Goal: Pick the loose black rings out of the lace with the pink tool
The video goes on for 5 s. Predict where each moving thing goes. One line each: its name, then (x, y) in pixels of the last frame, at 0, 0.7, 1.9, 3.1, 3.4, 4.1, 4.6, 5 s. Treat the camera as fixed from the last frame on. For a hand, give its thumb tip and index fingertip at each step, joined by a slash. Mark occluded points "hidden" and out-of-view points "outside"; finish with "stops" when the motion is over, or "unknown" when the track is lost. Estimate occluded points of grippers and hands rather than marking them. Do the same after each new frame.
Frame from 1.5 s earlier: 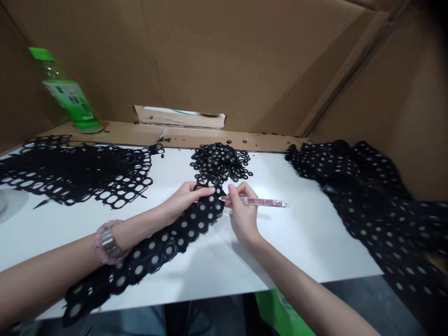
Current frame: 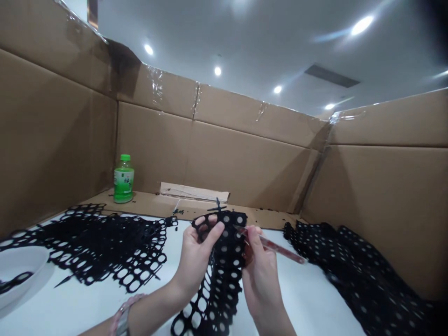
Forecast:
black perforated lace strip: (218, 275) (214, 276) (212, 276) (211, 275) (213, 278) (213, 276) (214, 282) (211, 284)
pink craft knife tool: (273, 246) (276, 251) (283, 242) (276, 245) (284, 251) (289, 294) (287, 253) (284, 288)
left hand: (220, 223)/(215, 221) (226, 219)/(223, 224) (221, 212)/(216, 216) (225, 226)/(216, 232) (225, 223)/(215, 232) (226, 224)/(215, 236) (226, 221)/(214, 230) (226, 224)/(216, 235)
right hand: (250, 227)/(248, 237) (246, 232)/(246, 242) (246, 225)/(250, 240) (237, 231)/(242, 245) (242, 232)/(247, 248) (233, 236)/(240, 257) (245, 228)/(247, 246) (234, 233)/(239, 253)

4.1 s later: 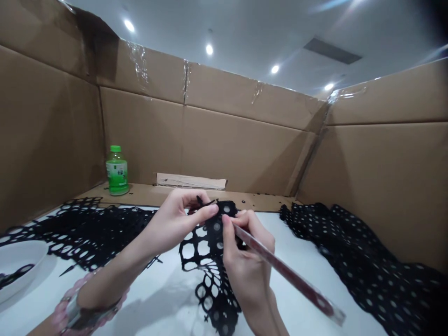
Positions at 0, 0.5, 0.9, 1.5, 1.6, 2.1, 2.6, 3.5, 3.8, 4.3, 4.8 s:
black perforated lace strip: (209, 257) (209, 262) (207, 263) (203, 253) (207, 254) (216, 258) (218, 264) (212, 259) (217, 255) (222, 254) (229, 236)
pink craft knife tool: (281, 268) (280, 231) (277, 262) (287, 217) (262, 226) (261, 241) (260, 250) (265, 242) (268, 246) (267, 250) (273, 251)
left hand: (220, 207)/(210, 219) (220, 205)/(209, 214) (220, 208)/(211, 219) (221, 202)/(209, 215) (225, 206)/(213, 218) (232, 226)/(233, 222) (213, 196)/(213, 209) (230, 238)/(228, 242) (234, 230)/(232, 223) (242, 235)/(234, 247) (244, 244)/(236, 220)
right hand: (228, 219)/(235, 237) (239, 211)/(242, 228) (229, 216)/(234, 234) (264, 195)/(254, 204) (241, 208)/(250, 214) (237, 224)/(253, 231) (240, 233)/(255, 240) (244, 243)/(255, 239) (242, 240)/(256, 237) (244, 239)/(258, 238) (251, 239)/(260, 233)

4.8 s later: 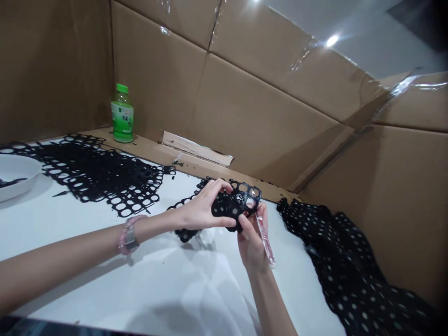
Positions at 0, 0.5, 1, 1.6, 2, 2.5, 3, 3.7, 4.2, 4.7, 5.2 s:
black perforated lace strip: (221, 207) (221, 214) (227, 221) (225, 218) (227, 225) (221, 227) (223, 228) (224, 228) (225, 227) (222, 227) (233, 228)
pink craft knife tool: (264, 235) (268, 235) (271, 237) (276, 239) (280, 233) (266, 230) (278, 237) (273, 241) (280, 238) (273, 235) (282, 244)
left hand: (233, 220)/(232, 194) (232, 225)/(230, 210) (234, 219)/(223, 220) (234, 204)/(226, 201) (237, 213)/(230, 209) (237, 220)/(230, 213) (227, 225)/(208, 218) (235, 223)/(226, 221) (226, 227)/(213, 224) (227, 220)/(226, 207) (239, 215)/(225, 225)
right hand: (244, 217)/(254, 214) (240, 217)/(248, 207) unknown

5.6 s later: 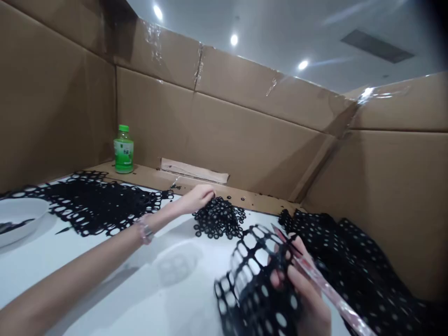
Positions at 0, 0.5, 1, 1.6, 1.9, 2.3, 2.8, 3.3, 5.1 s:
black perforated lace strip: (255, 285) (253, 301) (185, 324) (174, 299) (167, 295) (166, 293) (164, 293) (163, 292) (215, 230)
pink craft knife tool: (322, 283) (305, 288) (185, 237) (195, 251) (190, 255) (186, 256) (181, 259) (189, 256) (256, 229)
left hand: (212, 194)/(212, 201) (233, 209)/(238, 231) (157, 273)/(154, 276) (164, 251)/(161, 253) (154, 251)/(160, 243) (153, 249)/(158, 239) (150, 248)/(149, 240) (154, 246)/(147, 237) (217, 214)/(215, 224)
right hand: (291, 264)/(291, 239) (266, 297)/(277, 267) (170, 246)/(191, 228) (179, 233)/(183, 245) (164, 244)/(172, 255) (161, 247)/(168, 257) (158, 250)/(163, 261) (170, 239)/(173, 251) (241, 204)/(250, 219)

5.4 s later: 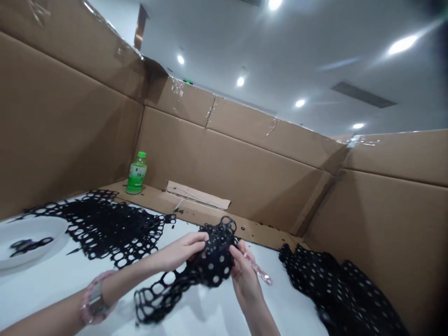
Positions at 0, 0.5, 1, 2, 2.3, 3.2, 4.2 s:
black perforated lace strip: (199, 269) (179, 297) (191, 297) (192, 298) (201, 302) (198, 300) (198, 292)
pink craft knife tool: (255, 266) (238, 300) (234, 309) (247, 303) (242, 304) (235, 308) (236, 297)
left hand: (210, 247)/(206, 255) (200, 268)/(201, 273) (199, 293)/(188, 295) (215, 239)/(211, 239) (210, 288)/(194, 289) (209, 287)/(204, 293) (207, 269)/(203, 271)
right hand: (232, 246)/(239, 252) (207, 291)/(211, 271) (203, 292)/(208, 279) (221, 285)/(226, 285) (217, 289)/(221, 284) (210, 285)/(217, 275) (211, 285)/(216, 270)

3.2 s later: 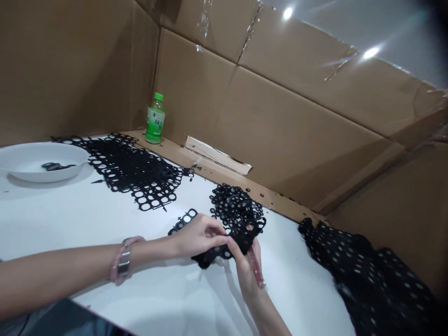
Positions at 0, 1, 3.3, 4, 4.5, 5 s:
black perforated lace strip: (216, 247) (215, 240) (238, 246) (236, 239) (240, 239) (250, 239)
pink craft knife tool: (256, 264) (258, 255) (270, 260) (264, 258) (270, 258) (289, 258)
left hand: (228, 238)/(222, 243) (228, 222)/(222, 223) (231, 247)/(224, 246) (230, 241)/(219, 240) (228, 218)/(225, 229) (230, 191)/(225, 196)
right hand: (230, 238)/(236, 230) (231, 238)/(236, 225) (241, 235)/(236, 237) (233, 239)/(233, 226) (241, 233)/(235, 232) (257, 238)/(254, 227)

